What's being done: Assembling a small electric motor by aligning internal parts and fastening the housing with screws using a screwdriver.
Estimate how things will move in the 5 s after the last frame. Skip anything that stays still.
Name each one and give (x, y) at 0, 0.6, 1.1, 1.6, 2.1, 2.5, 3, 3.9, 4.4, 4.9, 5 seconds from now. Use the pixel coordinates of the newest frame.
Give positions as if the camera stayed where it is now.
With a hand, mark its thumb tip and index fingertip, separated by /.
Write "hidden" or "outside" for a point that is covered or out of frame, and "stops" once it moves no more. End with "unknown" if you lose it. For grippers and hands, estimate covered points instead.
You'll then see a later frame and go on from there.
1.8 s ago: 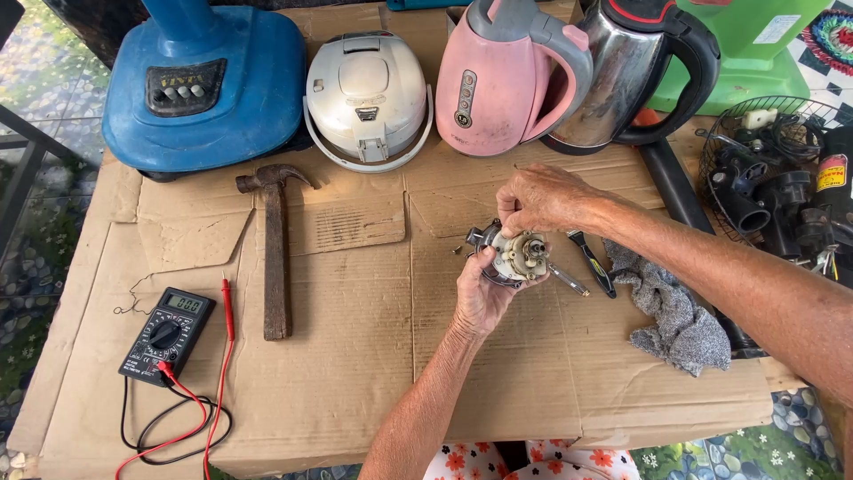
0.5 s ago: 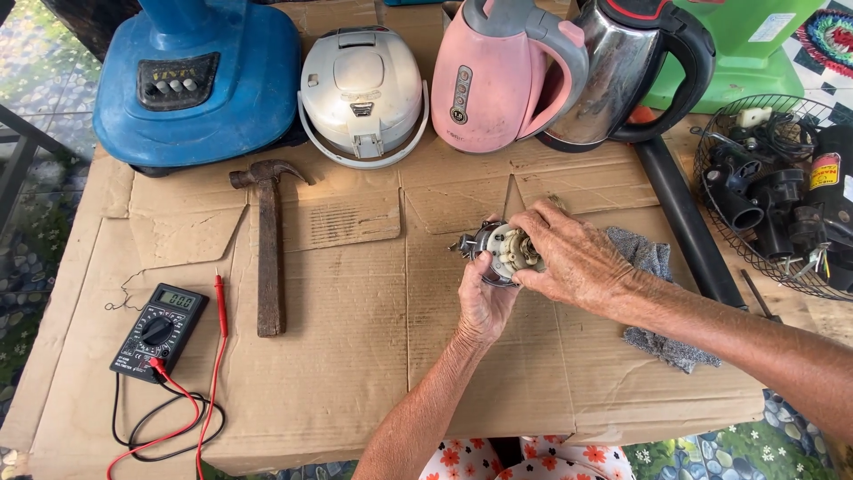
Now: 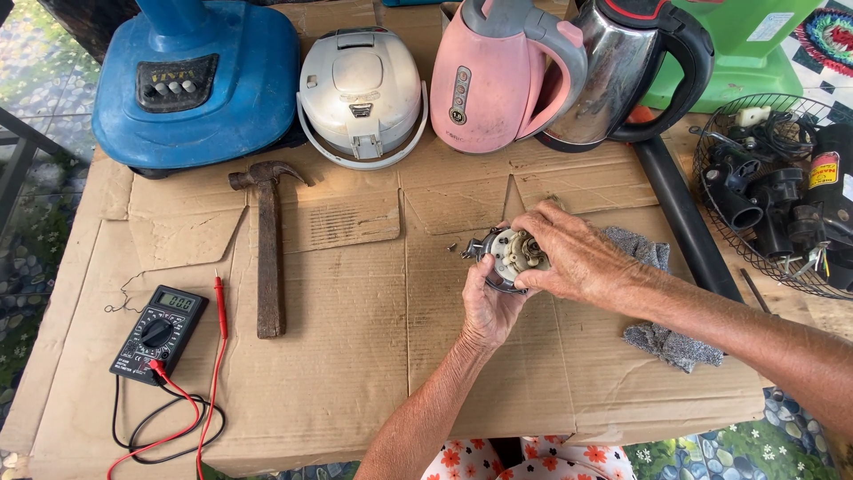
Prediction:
dark metal motor housing: (490, 259) (500, 266) (503, 267) (505, 268) (505, 269) (506, 270) stops
cream plastic motor end cap: (518, 253) (521, 260) (524, 261) (528, 261) (528, 263) stops
left hand: (484, 251)/(510, 229) (495, 256)/(512, 233) stops
right hand: (517, 280)/(512, 228) (506, 234)/(523, 239) (505, 233)/(519, 236) (507, 233)/(518, 230) (506, 240)/(518, 237) (507, 241)/(514, 239) (509, 232)/(516, 232) (508, 237)/(520, 237) stops

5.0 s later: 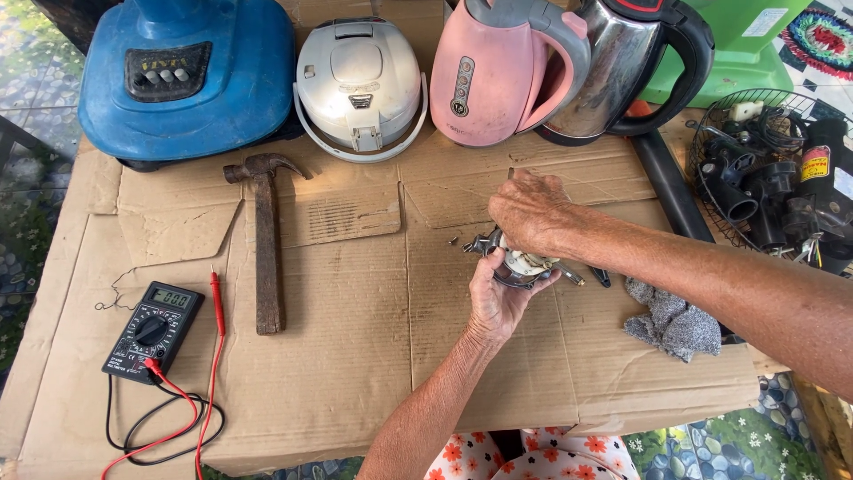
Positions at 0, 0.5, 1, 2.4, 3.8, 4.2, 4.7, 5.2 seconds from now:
dark metal motor housing: (509, 268) (508, 267) (507, 265) (508, 268) (483, 282) (477, 293) (481, 313) (477, 326)
cream plastic motor end cap: (528, 263) (529, 261) (528, 261) (526, 265) (507, 279) (502, 292) (507, 313) (505, 328)
left hand: (500, 248)/(516, 231) (500, 249)/(517, 231) (501, 251)/(514, 232) (501, 251)/(513, 235) (497, 294)/(478, 246) (493, 313)/(471, 257) (500, 338)/(477, 280) (500, 357)/(478, 292)
right hand: (510, 233)/(511, 225) (509, 229)/(516, 223) (508, 231)/(517, 225) (509, 232)/(516, 228) (505, 269)/(502, 267) (498, 289)/(497, 288) (498, 302)/(499, 304) (501, 322)/(508, 332)

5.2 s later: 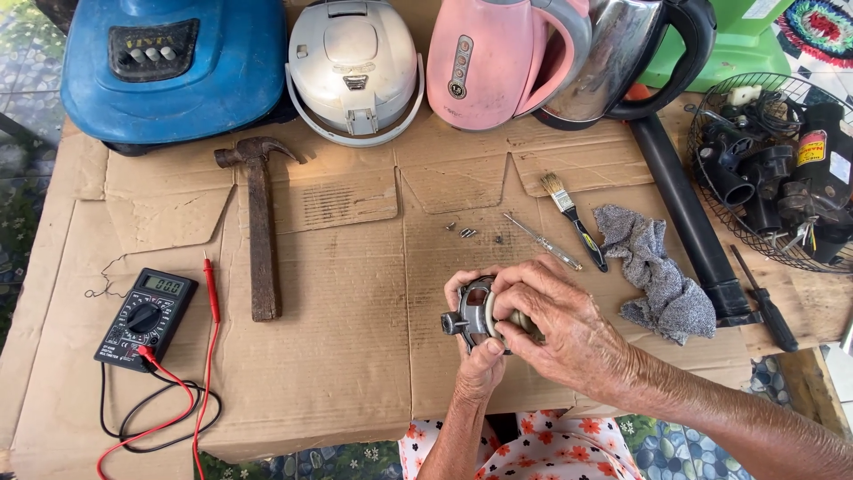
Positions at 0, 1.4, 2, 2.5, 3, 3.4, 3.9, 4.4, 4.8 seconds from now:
dark metal motor housing: (473, 313) (467, 321) (470, 281) (459, 283) (432, 304) (459, 304) (455, 305) (459, 303) (463, 304)
cream plastic motor end cap: (504, 315) (503, 320) (598, 309) (598, 309) (598, 309) (598, 309) (559, 310) (575, 322) (573, 322)
small metal screw: hidden hidden hidden (521, 216) (502, 242) stops
left hand: (497, 345)/(474, 279) (491, 352)/(458, 281) (453, 275)/(463, 258) (443, 286)/(439, 257) (420, 316)/(412, 279) (441, 321)/(446, 271) (422, 313)/(446, 271) (426, 311)/(451, 269) (430, 311)/(458, 270)
right hand: (498, 310)/(505, 320) (493, 310)/(493, 310) (486, 244)/(486, 243) (522, 215)/(522, 209) (502, 263)/(509, 264) (541, 342)/(573, 273) (534, 332)/(564, 292) (557, 362)/(603, 306) (561, 345)/(580, 303)

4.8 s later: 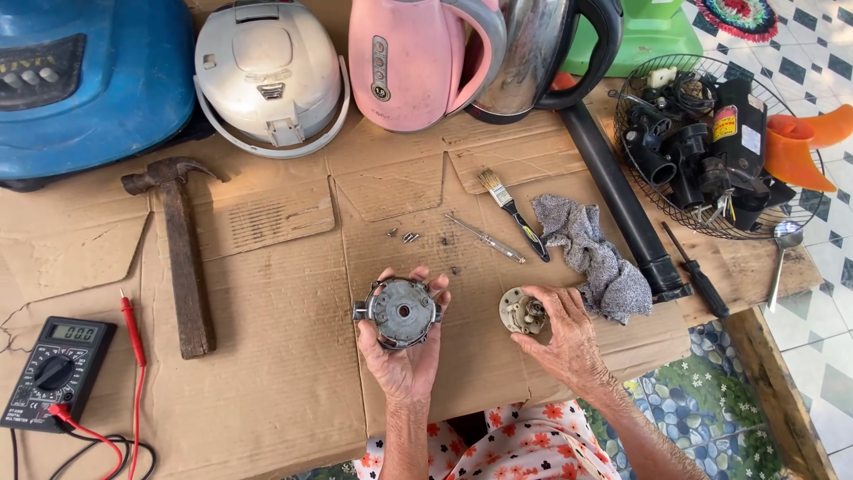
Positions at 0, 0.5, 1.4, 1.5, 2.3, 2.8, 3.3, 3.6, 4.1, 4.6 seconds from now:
cream plastic motor end cap: (522, 311) (492, 316) (437, 331) (436, 330) (435, 336) (430, 339) (433, 336) (431, 330) (426, 320) (420, 319)
left hand: (364, 325)/(393, 277) (379, 321)/(410, 276) (393, 325)/(426, 280) (394, 327)/(425, 280) (397, 335)/(420, 284) (390, 337)/(418, 285) (381, 334)/(422, 280) (390, 326)/(416, 280) (394, 316)/(396, 295) (412, 342)/(380, 300)
right hand: (513, 335)/(526, 292) (489, 340)/(496, 307) (447, 351)/(439, 313) (447, 354)/(438, 310) (432, 360)/(442, 320) (431, 361)/(436, 322) (431, 360)/(442, 318) (426, 354)/(439, 310) (421, 342)/(435, 294) (417, 343)/(434, 295)

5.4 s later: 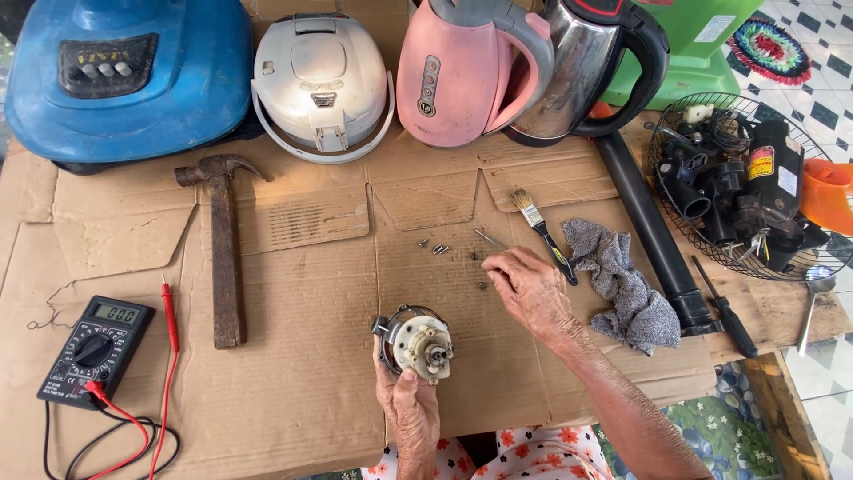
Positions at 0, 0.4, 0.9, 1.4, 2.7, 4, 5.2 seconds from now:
dark metal motor housing: (401, 336) (430, 332) (440, 335) stops
cream plastic motor end cap: (424, 347) (453, 345) (464, 352) stops
thin clear-handled screwdriver: (490, 240) (490, 240) (490, 240) (490, 240) (490, 240) (490, 240) (515, 259)
small metal screw: (475, 255) (473, 256) (462, 301) (455, 329) (459, 330) hidden (463, 329)
left hand: (410, 368)/(378, 329) (439, 364)/(404, 322) (446, 368)/(421, 321) (449, 366)/(427, 319) (451, 366)/(427, 322) (452, 361)/(424, 321) (454, 368)/(421, 327)
right hand: (492, 267)/(488, 267) (472, 261)/(477, 253) (466, 303)/(465, 302) (461, 329)/(460, 333) (468, 329)/(468, 329) (463, 322)/(471, 321) (532, 285)/(539, 267)

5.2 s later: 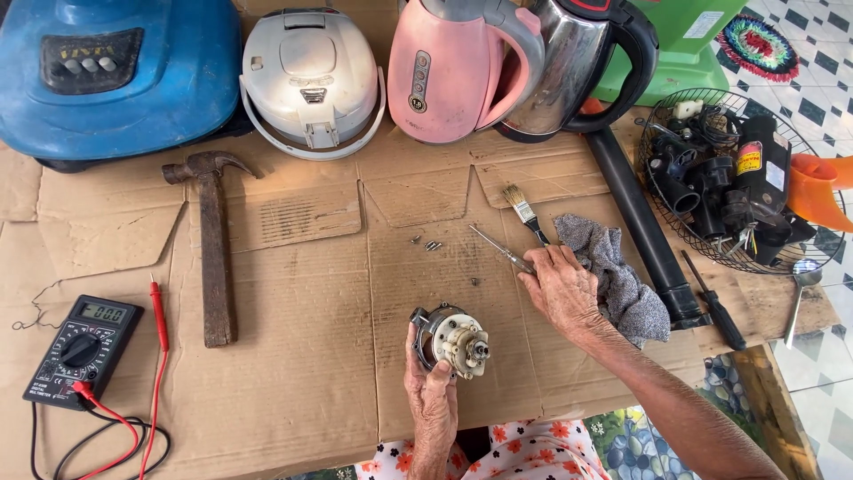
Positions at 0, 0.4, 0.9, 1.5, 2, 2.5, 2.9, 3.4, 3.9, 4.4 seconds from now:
thin clear-handled screwdriver: (505, 252) (517, 253) (513, 325) (504, 331) (504, 334) (501, 333) (505, 328) (500, 328) (491, 336) (489, 340)
right hand: (523, 279)/(531, 261) (552, 273)/(535, 255) (530, 336)/(528, 313) (523, 342)/(522, 316) (524, 347)/(523, 323) (519, 340)/(521, 323) (526, 339)/(526, 316) (523, 338)/(518, 317) (530, 336)/(507, 325) (523, 351)/(504, 329)

